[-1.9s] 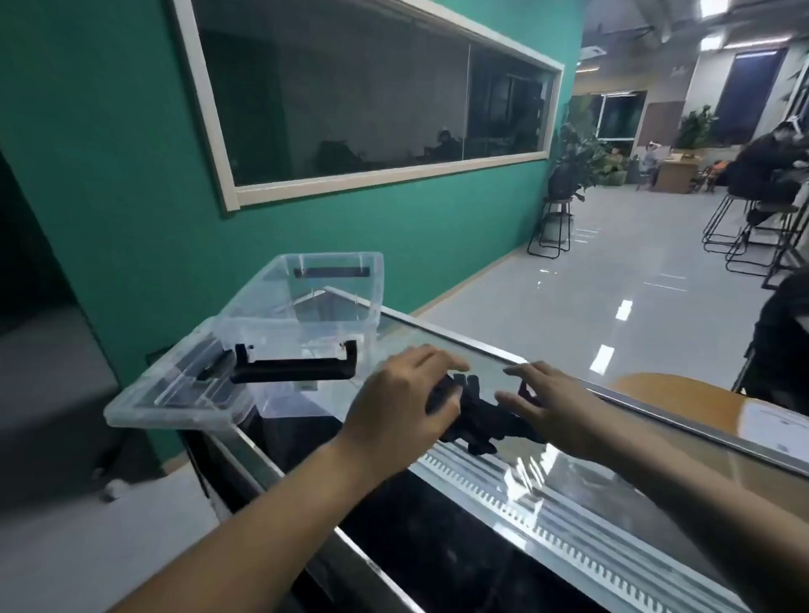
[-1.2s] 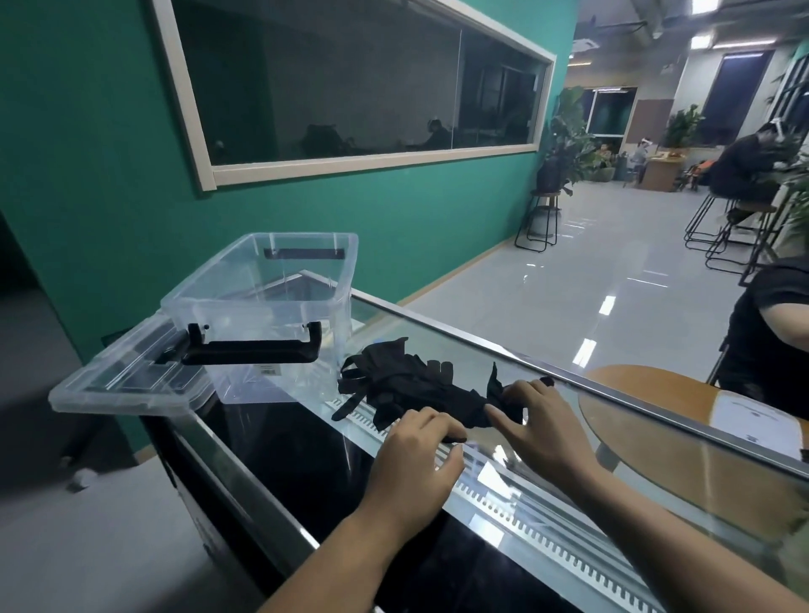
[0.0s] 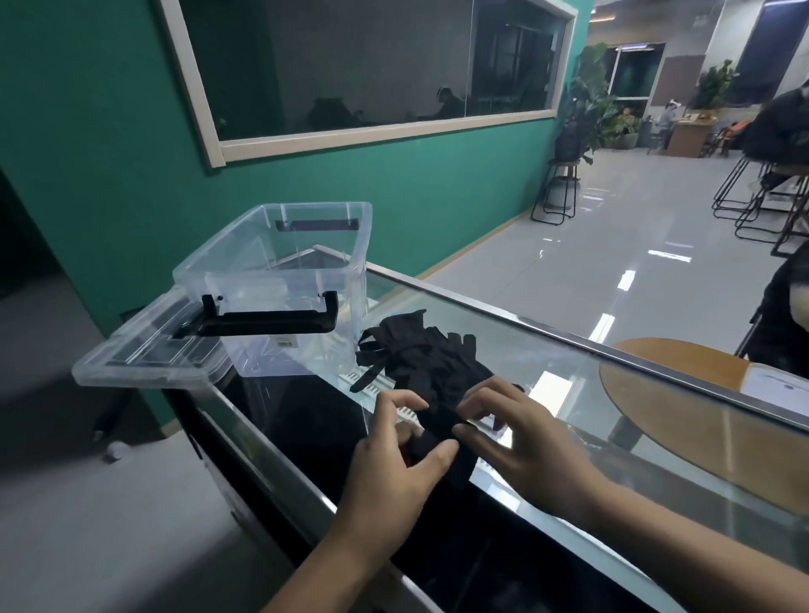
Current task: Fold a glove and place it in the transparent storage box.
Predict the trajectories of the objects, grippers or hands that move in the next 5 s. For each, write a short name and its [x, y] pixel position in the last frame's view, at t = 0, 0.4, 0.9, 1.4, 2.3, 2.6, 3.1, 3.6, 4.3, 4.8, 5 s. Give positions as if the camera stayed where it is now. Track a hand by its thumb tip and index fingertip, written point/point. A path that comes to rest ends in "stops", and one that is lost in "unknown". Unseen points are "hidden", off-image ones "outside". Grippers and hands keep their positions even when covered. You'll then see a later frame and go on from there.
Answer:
black fabric glove: [442, 439] [442, 471] [453, 501] [459, 500] [445, 504] stops
black fabric glove: hidden [445, 370] [445, 370] [445, 370] [445, 370] [440, 369] [452, 328] [438, 368] [448, 371] [461, 424] [461, 442]
left hand: [450, 441]/[426, 411] [472, 498]/[459, 506] [467, 524]/[461, 516] [465, 522]/[455, 527] [400, 431]/[408, 432] [403, 428]/[407, 434] [393, 392]/[397, 377] [438, 375]/[435, 296] [436, 353]/[443, 344] [457, 426]/[456, 414] [465, 493]/[471, 480]
right hand: [459, 430]/[463, 426] [453, 448]/[452, 440] [456, 466]/[449, 424] [491, 425]/[487, 389] [491, 406]/[484, 394] [481, 381]/[479, 381] [498, 316]/[492, 322] [463, 344]/[465, 359] [468, 341]/[396, 437] [485, 336]/[415, 385] [486, 339]/[419, 389]

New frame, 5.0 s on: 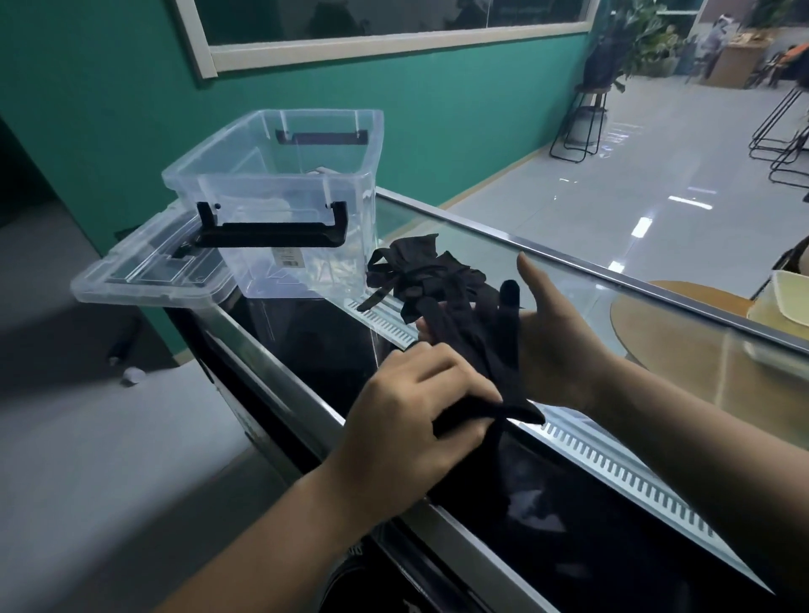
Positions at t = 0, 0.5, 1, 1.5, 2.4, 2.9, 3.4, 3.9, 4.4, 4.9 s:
black fabric glove: [480, 360] [476, 407] [470, 410] [463, 408] [478, 398] [476, 411] [478, 410] [476, 414] [478, 416] [461, 410]
left hand: [481, 410]/[489, 397] [488, 482]/[487, 462] [426, 376]/[404, 376] [401, 382]/[399, 359] [478, 465]/[478, 441] [479, 461]/[483, 391] [489, 435]/[498, 362] [502, 467]/[498, 373] [480, 433]/[475, 398] [448, 477]/[451, 453]
right hand: [511, 256]/[433, 310] [473, 318]/[441, 328] [474, 330]/[439, 329] [472, 332]/[439, 328] [475, 335]/[442, 324] [491, 313]/[466, 292] [497, 353]/[487, 332] [495, 346]/[498, 348] [505, 352]/[499, 351] [475, 495]/[463, 450]

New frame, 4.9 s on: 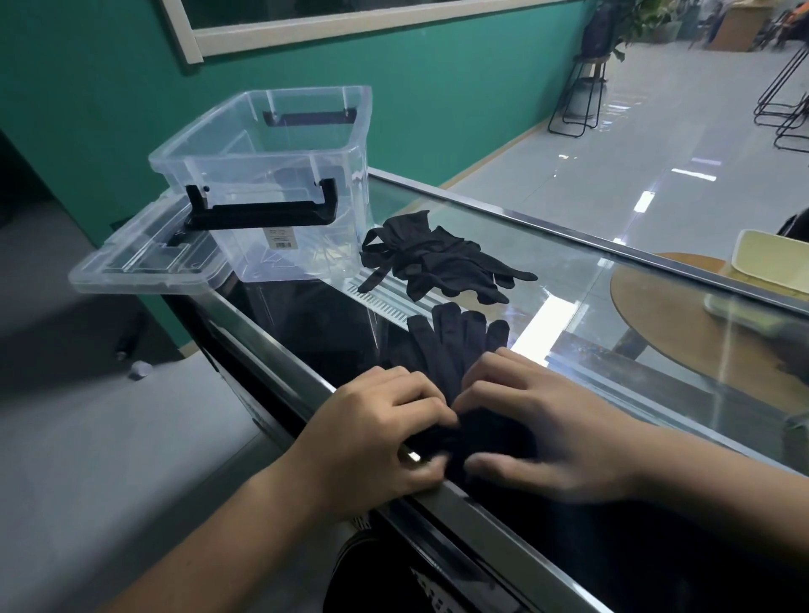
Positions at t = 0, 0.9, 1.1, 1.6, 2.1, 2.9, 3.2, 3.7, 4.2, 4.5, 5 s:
black fabric glove: [455, 379] [442, 375] [441, 376] [431, 371] [431, 372] [433, 375] [442, 373] [437, 374] [440, 357] [441, 353] [449, 362]
left hand: [444, 445]/[447, 421] [409, 318]/[409, 320] [423, 317]/[414, 313] [401, 307]/[394, 308] [422, 301]/[412, 305] [414, 311]/[413, 308] [444, 408]/[439, 398] [437, 440]/[429, 422] [419, 373]/[413, 374] [440, 379]/[421, 362] [431, 387]/[429, 380]
right hand: [469, 459]/[458, 418] [452, 455]/[449, 407] [453, 452]/[448, 417] [450, 426]/[451, 413] [452, 431]/[445, 426] [449, 452]/[440, 421] [454, 438]/[441, 409] [454, 455]/[441, 410] [461, 389]/[468, 378] [466, 381]/[484, 367] [470, 385]/[458, 377]

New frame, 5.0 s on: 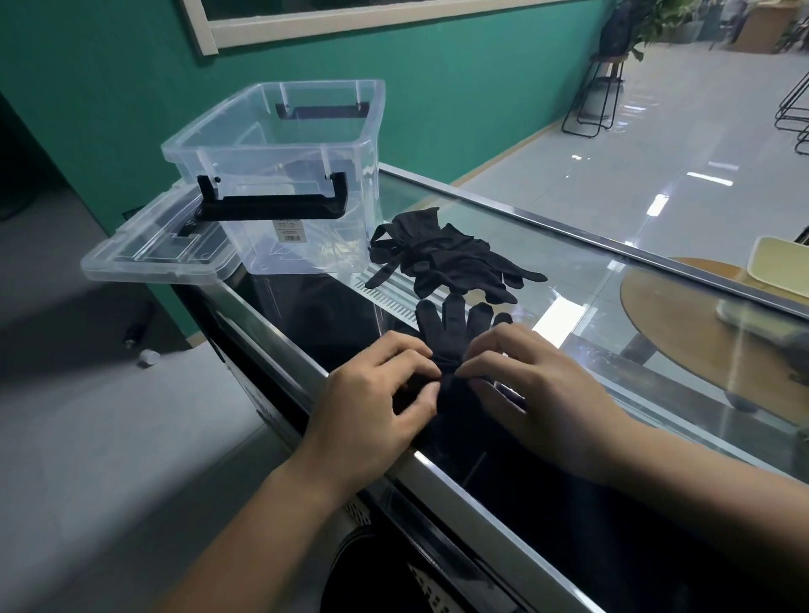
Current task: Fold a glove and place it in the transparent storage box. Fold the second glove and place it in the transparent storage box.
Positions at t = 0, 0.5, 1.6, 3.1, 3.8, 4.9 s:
black fabric glove: [455, 373] [454, 368] [459, 369] [455, 311] [304, 120] hidden
black fabric glove: [455, 360] [454, 358] [459, 363] [455, 308] [303, 117] hidden
left hand: [436, 385]/[434, 378] [439, 368]/[439, 359] [446, 376]/[442, 355] [411, 310]/[429, 278] [277, 110]/[291, 91] [383, 208]/[378, 212]
right hand: [476, 384]/[464, 376] [479, 375]/[474, 357] [484, 382]/[478, 360] [462, 325]/[451, 299] [321, 111]/[315, 103] [449, 232]/[443, 231]

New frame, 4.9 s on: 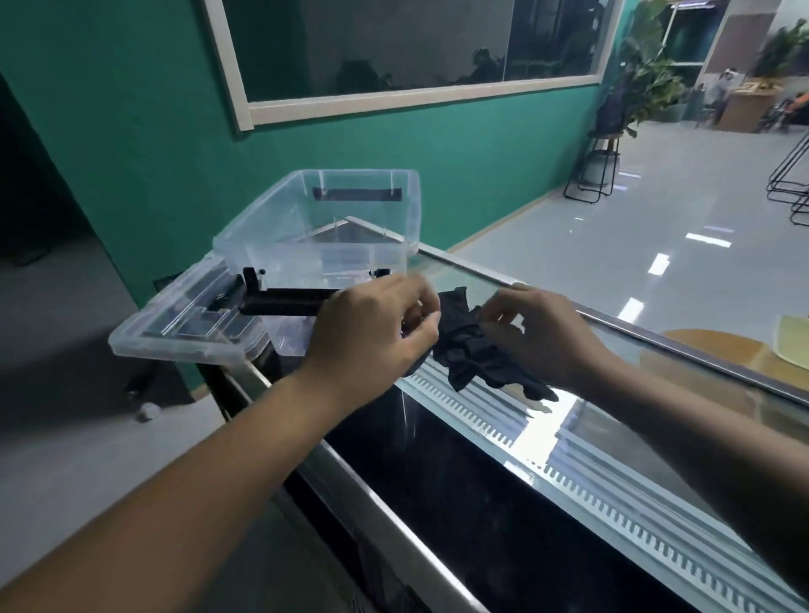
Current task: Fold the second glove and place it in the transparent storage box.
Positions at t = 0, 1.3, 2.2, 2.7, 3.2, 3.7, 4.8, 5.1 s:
black fabric glove: [468, 344] [455, 336] [466, 453] [494, 483] stops
left hand: [431, 312]/[426, 315] [435, 382]/[434, 387] [446, 388]/[437, 392] [466, 417]/[455, 407] [442, 380]/[434, 391] [447, 380]/[434, 391] [445, 330]/[446, 315] [453, 289]/[450, 286]
right hand: [489, 327]/[483, 325] [475, 300]/[472, 299] [475, 515]/[486, 514] [512, 379]/[495, 363] [484, 308]/[491, 298] [477, 324]/[489, 311] [484, 302]/[488, 293] [510, 304]/[496, 339]

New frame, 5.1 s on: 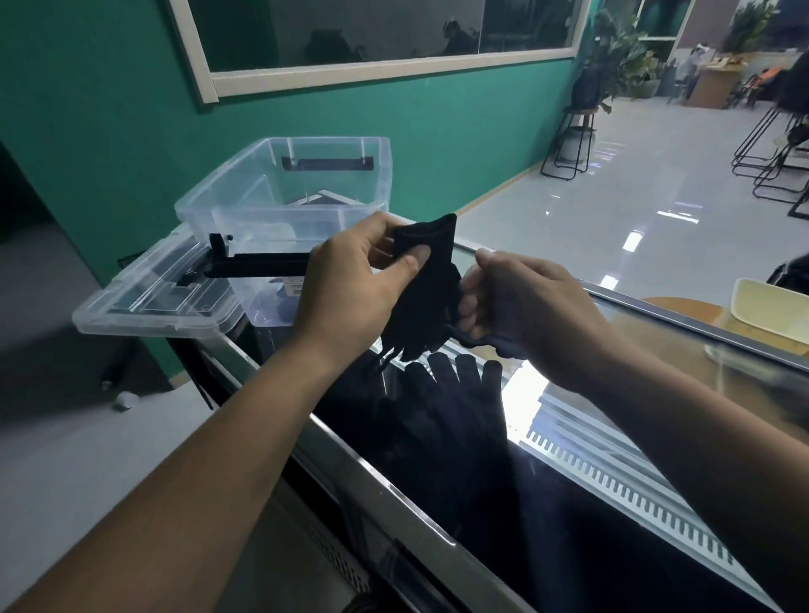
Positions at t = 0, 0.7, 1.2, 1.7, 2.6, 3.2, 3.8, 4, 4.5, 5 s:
black fabric glove: [423, 288] [441, 292] [461, 285] [480, 353] [465, 407] [475, 410] [484, 415] [482, 434] [470, 427] [470, 425]
left hand: [422, 246]/[419, 242] [414, 225]/[431, 238] [444, 264]/[446, 260] [500, 397]/[492, 390] [524, 476]/[503, 471] [495, 456]/[479, 397] [500, 446]/[495, 407] [471, 394]/[466, 385] [431, 349]/[417, 348] [448, 345]/[438, 347]
right hand: [478, 259]/[464, 294] [429, 326]/[399, 406] [479, 249]/[417, 302] [494, 272]/[434, 325] [471, 299]/[431, 343] [470, 318]/[448, 332] [509, 371]/[507, 338] [507, 370]/[509, 354] [491, 386]/[501, 353] [487, 387]/[494, 352]

